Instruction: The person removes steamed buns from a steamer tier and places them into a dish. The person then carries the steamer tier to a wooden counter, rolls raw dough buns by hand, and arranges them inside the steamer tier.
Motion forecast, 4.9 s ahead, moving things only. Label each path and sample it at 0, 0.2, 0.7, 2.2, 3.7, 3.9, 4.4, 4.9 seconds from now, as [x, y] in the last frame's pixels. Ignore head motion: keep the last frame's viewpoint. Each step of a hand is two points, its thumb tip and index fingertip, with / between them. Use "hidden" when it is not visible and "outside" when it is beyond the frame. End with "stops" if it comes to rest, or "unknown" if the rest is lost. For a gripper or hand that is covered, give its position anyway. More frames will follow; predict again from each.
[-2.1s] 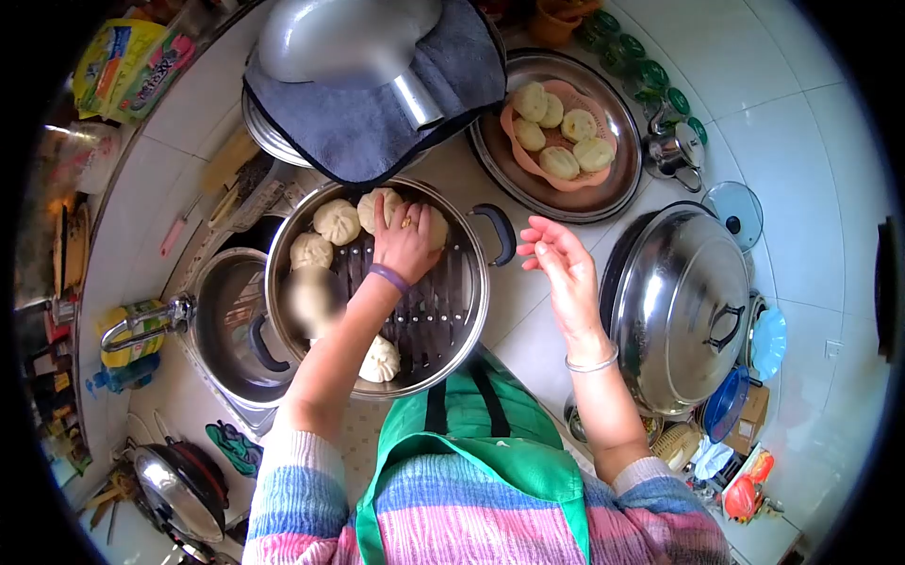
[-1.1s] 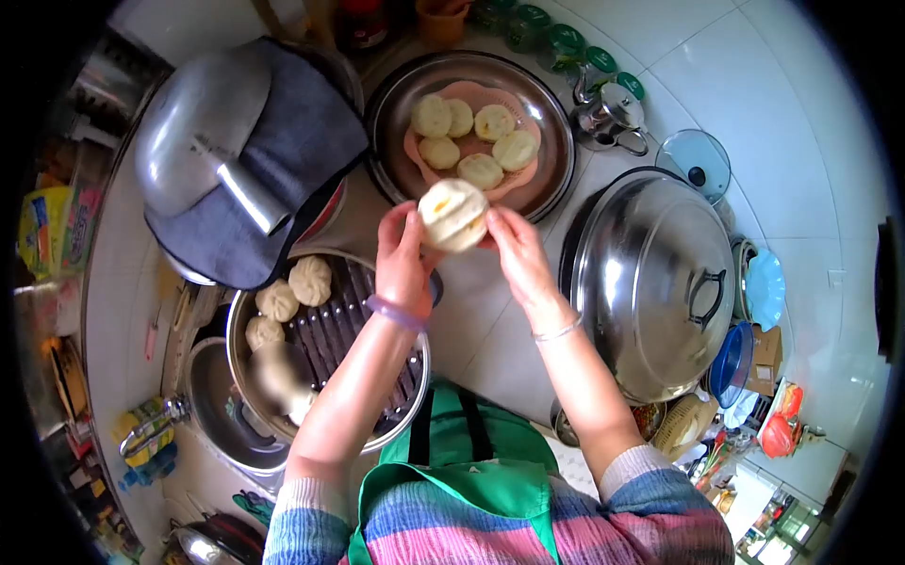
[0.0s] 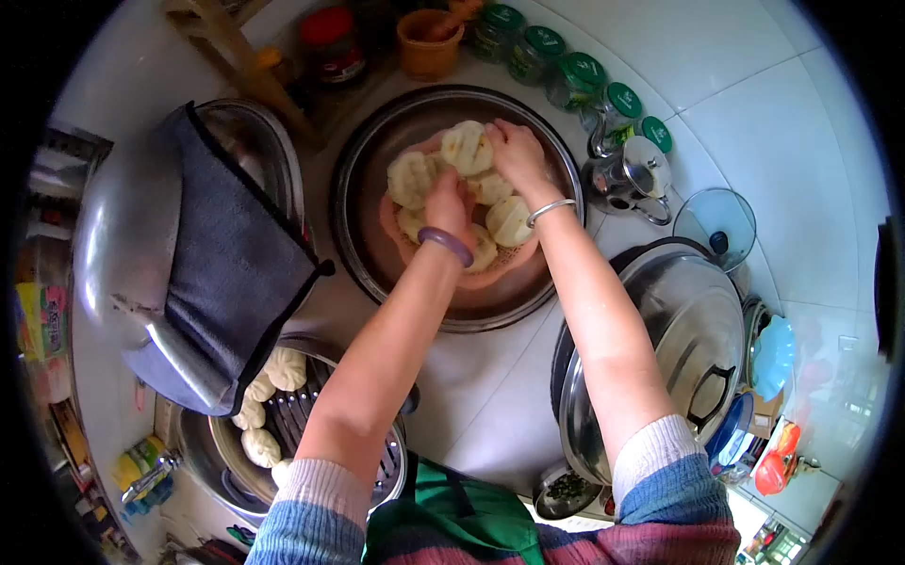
white steamed bun: [286, 367] [286, 367] [286, 367] [287, 412] [523, 176] stops
left hand: [448, 167]/[458, 167] [492, 211]/[497, 207] [305, 428]/[277, 407] [265, 514]/[254, 490] [516, 203]/[493, 163] [516, 203]/[493, 165] [517, 204]/[499, 164] [518, 250]/[517, 211]
right hand: [488, 123]/[494, 125] [508, 118]/[507, 125] [412, 418]/[397, 381] [286, 444]/[268, 393] [545, 152]/[538, 158] [541, 153]/[537, 160] [545, 154]/[542, 153] [573, 140]/[578, 133]

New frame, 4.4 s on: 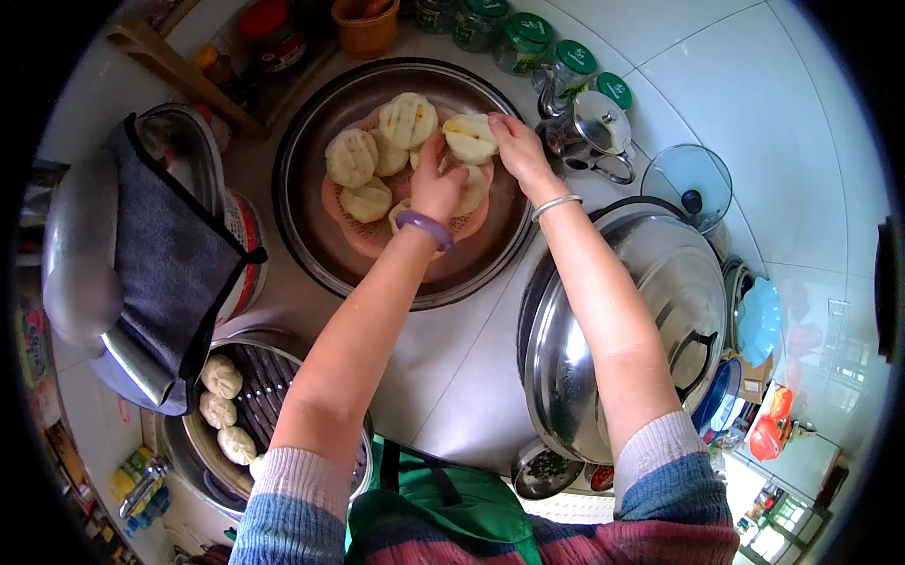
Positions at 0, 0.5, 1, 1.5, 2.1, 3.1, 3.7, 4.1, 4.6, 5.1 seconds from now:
white steamed bun: [221, 376] [221, 376] [221, 376] [220, 376] [246, 417] [372, 223] stops
left hand: [461, 171]/[440, 132] [457, 218]/[452, 177] [285, 479]/[272, 464] [261, 521]/[242, 512] [222, 477]/[209, 454] [334, 237]/[342, 227] [343, 251]/[339, 235] [325, 474]/[309, 452] [272, 531]/[252, 522] [261, 533]/[244, 526]
right hand: [489, 116]/[488, 118] [513, 97]/[521, 91] [279, 437]/[261, 409] [234, 399]/[198, 380] [238, 429]/[244, 422] [376, 201]/[388, 202] [383, 192]/[393, 192] [362, 347]/[354, 325] [220, 431]/[195, 432] [226, 428]/[199, 424]

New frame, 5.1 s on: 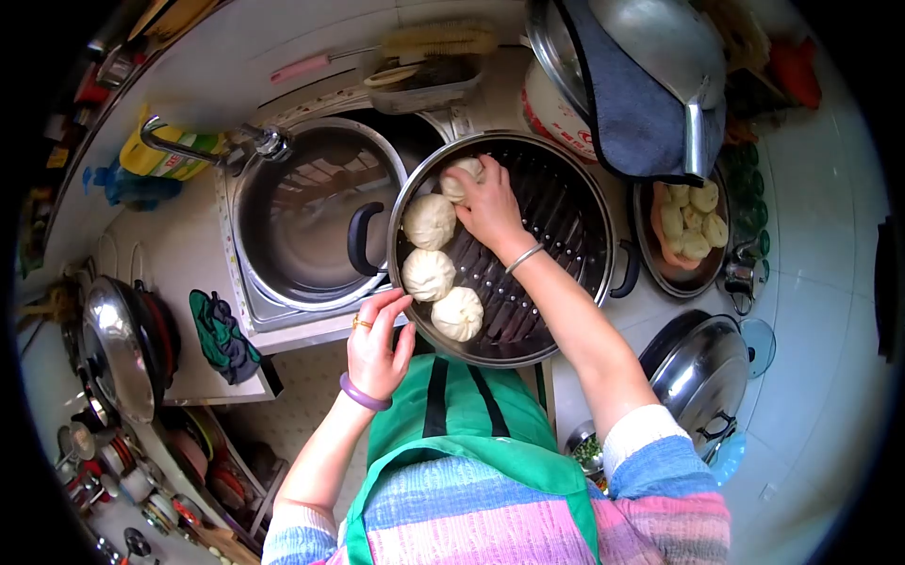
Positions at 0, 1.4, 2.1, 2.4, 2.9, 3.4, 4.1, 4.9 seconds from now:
white steamed bun: [461, 179] [691, 257] stops
white steamed bun: [428, 222] [428, 222] [428, 222] [428, 222] [428, 222] [443, 205] [612, 255] [693, 215]
left hand: [408, 325]/[408, 300] [695, 272]/[687, 244] [681, 315]/[692, 292] [542, 310]/[557, 289] [379, 319]/[373, 290] [375, 321]/[369, 290] [590, 249]/[607, 248] [720, 203]/[708, 201]
right hand: [460, 204]/[451, 170] [709, 253]/[701, 251] [726, 259]/[730, 254] [674, 286]/[678, 270] [441, 257]/[462, 207] [429, 220]/[459, 180] [660, 262]/[649, 235] [709, 216]/[702, 213]

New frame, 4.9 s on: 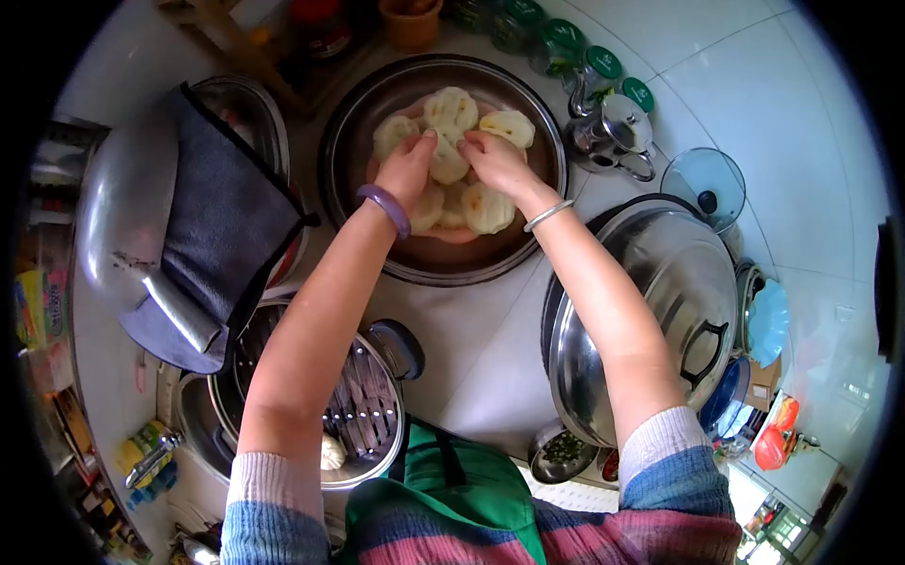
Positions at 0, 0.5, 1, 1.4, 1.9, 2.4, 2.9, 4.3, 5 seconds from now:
white steamed bun: [284, 439] [284, 439] [284, 439] [284, 439] [285, 439] [287, 424] [273, 438] [373, 171] [368, 176]
white steamed bun: [327, 452] [327, 452] [327, 452] [327, 452] [320, 449] [319, 446] [322, 417] [539, 141] [546, 172]
left hand: [433, 129]/[435, 132] [448, 141]/[447, 152] [385, 412]/[385, 385] [288, 476]/[255, 452] [280, 469]/[259, 444] [288, 450]/[271, 410] [240, 475]/[252, 418] [338, 166]/[351, 163] [338, 175]/[353, 173]
right hand: [458, 143]/[462, 138] [454, 147]/[469, 140] [511, 240]/[499, 195] [348, 462]/[327, 425] [337, 465]/[291, 442] [323, 468]/[294, 426] [329, 418]/[303, 413] [571, 135]/[545, 129] [573, 153]/[557, 154]

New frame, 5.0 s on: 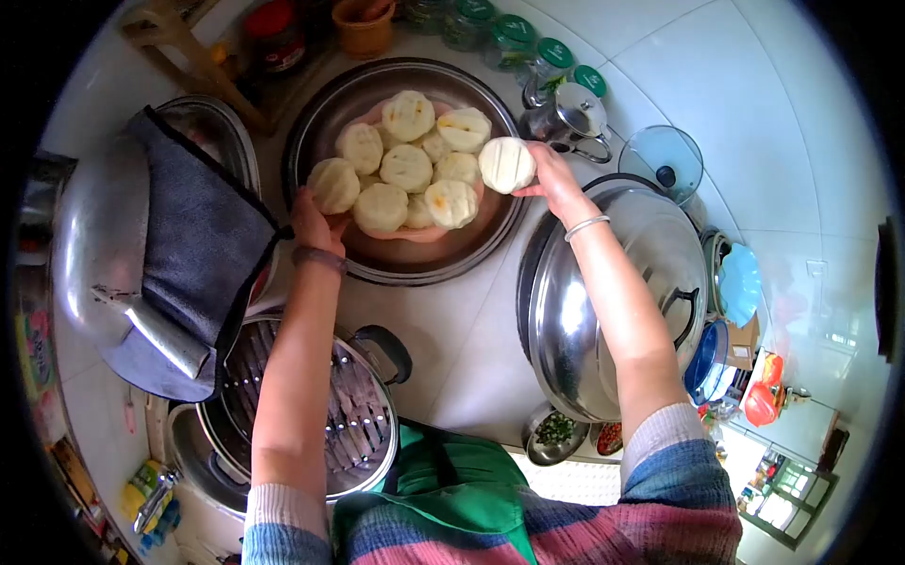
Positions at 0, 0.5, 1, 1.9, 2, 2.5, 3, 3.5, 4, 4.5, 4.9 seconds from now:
steel steamer tier with black handles: [298, 407] [298, 407] [298, 407] [297, 405] [295, 407] [307, 520] outside outside outside stops
white steamed bun: [506, 164] [500, 178] [500, 176] [496, 183] [496, 183] [496, 183] hidden hidden hidden hidden hidden
left hand: [304, 186]/[317, 183] [307, 190]/[315, 190] [309, 196]/[322, 197] [300, 478]/[274, 473] [302, 481]/[275, 471] outside/[297, 551] outside outside outside outside outside
right hand: [531, 142]/[515, 145] [520, 154]/[504, 158] [522, 152]/[519, 152] [373, 333]/[385, 334] [366, 333]/[378, 335] [381, 496]/[385, 480] [368, 563]/[365, 547] outside [250, 556]/[250, 541] [241, 552]/[243, 535] outside/[245, 545]

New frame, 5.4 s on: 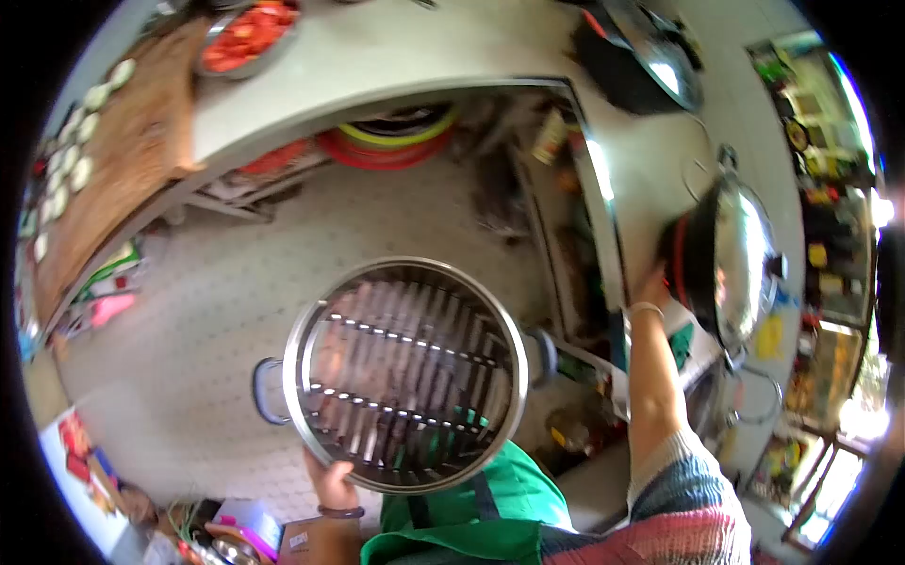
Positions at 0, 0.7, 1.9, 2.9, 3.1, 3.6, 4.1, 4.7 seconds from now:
steel steamer tier with black handles: [406, 374] [389, 359] [198, 130] [187, 128] [154, 127] stops
raw pleated dough bun: hidden [89, 170] [89, 170] [93, 167] [94, 168] [73, 191] [76, 195] [70, 204]
left hand: [345, 468]/[316, 427] [339, 493]/[278, 457] [103, 188]/[107, 173] [96, 185]/[96, 141] [95, 182]/[96, 150] [78, 207]/[68, 172] [62, 205]/[73, 196] [56, 215]/[69, 199]
right hand: [661, 259]/[663, 267] [554, 327]/[539, 308] [218, 116]/[240, 114] [129, 128]/[143, 99] [91, 148]/[99, 125] [72, 190]/[75, 165] [75, 191]/[86, 174] [70, 202]/[80, 178]

